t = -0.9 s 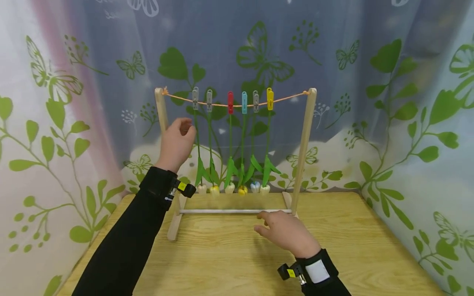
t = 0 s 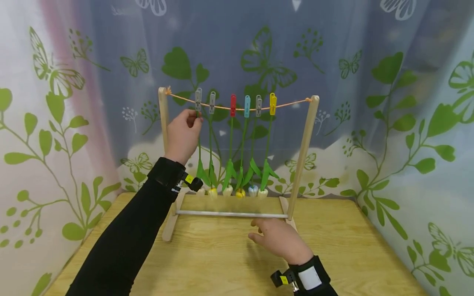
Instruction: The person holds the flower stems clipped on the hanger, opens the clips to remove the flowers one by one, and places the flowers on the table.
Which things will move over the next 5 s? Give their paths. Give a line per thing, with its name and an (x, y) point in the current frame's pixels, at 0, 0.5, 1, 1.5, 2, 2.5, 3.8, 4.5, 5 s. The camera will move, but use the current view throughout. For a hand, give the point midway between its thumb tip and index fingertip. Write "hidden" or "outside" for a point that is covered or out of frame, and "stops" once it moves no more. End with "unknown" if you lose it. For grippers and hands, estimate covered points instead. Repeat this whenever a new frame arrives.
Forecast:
white tulip with green stem: (200, 159) (202, 160) (201, 161) (201, 159) (200, 161) (200, 163) (202, 166) stops
gray clothespin: (199, 99) (199, 99) (199, 99) (199, 99) (199, 99) (199, 99) (200, 110) stops
right hand: (249, 228) (248, 228) (246, 223) (243, 190) (236, 153) (229, 116) (205, 103) stops

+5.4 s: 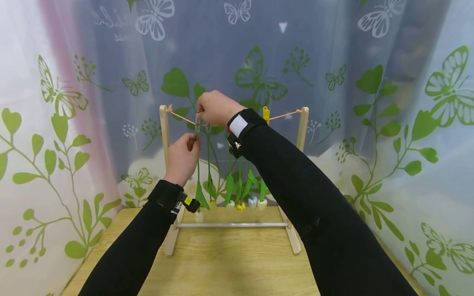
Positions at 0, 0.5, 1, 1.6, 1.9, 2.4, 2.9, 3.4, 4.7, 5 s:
white tulip with green stem: (199, 179) (198, 181) (199, 181) (201, 181) (201, 181) (207, 178) (214, 176) (214, 177) (233, 166) (235, 165)
left hand: (203, 140) (202, 141) (202, 142) (205, 142) (206, 142) (210, 140) (215, 137) (217, 136) (203, 149) (202, 152)
right hand: (200, 119) (202, 119) (202, 114) (209, 102) (217, 120) (227, 164) (223, 177) (220, 183) (243, 173) (245, 171)

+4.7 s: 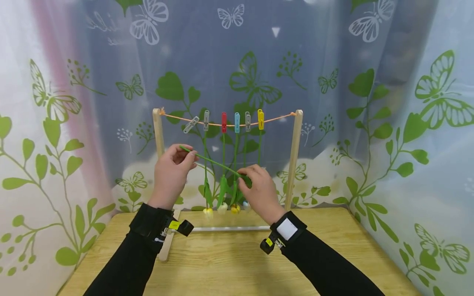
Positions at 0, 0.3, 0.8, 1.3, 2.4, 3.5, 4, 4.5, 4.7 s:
white tulip with green stem: (228, 169) (230, 168) (233, 169) (235, 172) (234, 184) (235, 193) (236, 195) (236, 198) (237, 199)
left hand: (198, 152) (197, 154) (199, 164) (201, 170) (201, 186) (202, 193) (202, 196) stops
right hand: (238, 175) (240, 174) (247, 172) (248, 173) (246, 185) (247, 192) (249, 194) stops

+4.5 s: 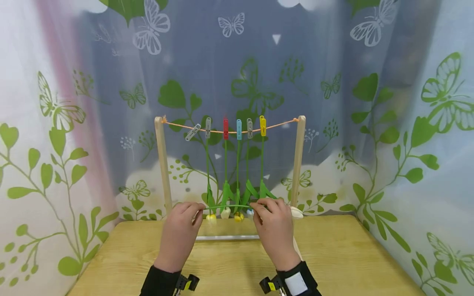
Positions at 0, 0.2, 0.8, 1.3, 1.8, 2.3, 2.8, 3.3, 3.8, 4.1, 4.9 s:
white tulip with green stem: (239, 206) (240, 206) (238, 210) (237, 213) (237, 216) (238, 217) (238, 221) (238, 223) (237, 227) (237, 230) (236, 235)
left hand: (206, 205) (205, 207) (204, 209) (204, 212) (204, 215) (205, 218) (205, 221) (205, 223) (205, 227) (205, 229) (204, 234)
right hand: (252, 203) (252, 204) (250, 208) (248, 210) (248, 213) (247, 216) (247, 219) (246, 221) (246, 225) (246, 228) (245, 234)

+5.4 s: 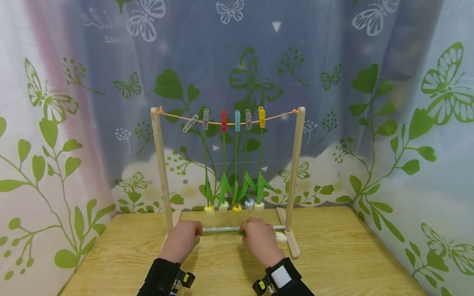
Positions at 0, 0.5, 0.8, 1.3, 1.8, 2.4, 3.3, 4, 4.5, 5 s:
white tulip with green stem: (234, 232) (234, 239) (234, 242) (234, 246) (234, 249) stops
left hand: (202, 231) (202, 237) (202, 240) (202, 242) (201, 244) (199, 247) (200, 247) (208, 244) (213, 238) (213, 225)
right hand: (242, 231) (241, 235) (242, 238) (243, 242) (243, 243) (244, 245) (243, 248) (238, 241) stops

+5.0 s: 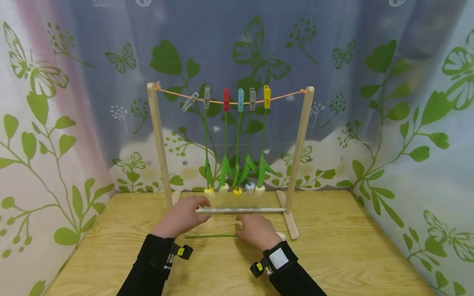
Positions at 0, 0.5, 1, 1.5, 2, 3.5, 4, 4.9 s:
left hand: (213, 209) (210, 173) (205, 145) (207, 130) (211, 117) (212, 120) stops
right hand: (237, 223) (236, 222) (236, 223) (235, 223) (236, 223) (235, 223) (235, 203) (224, 124)

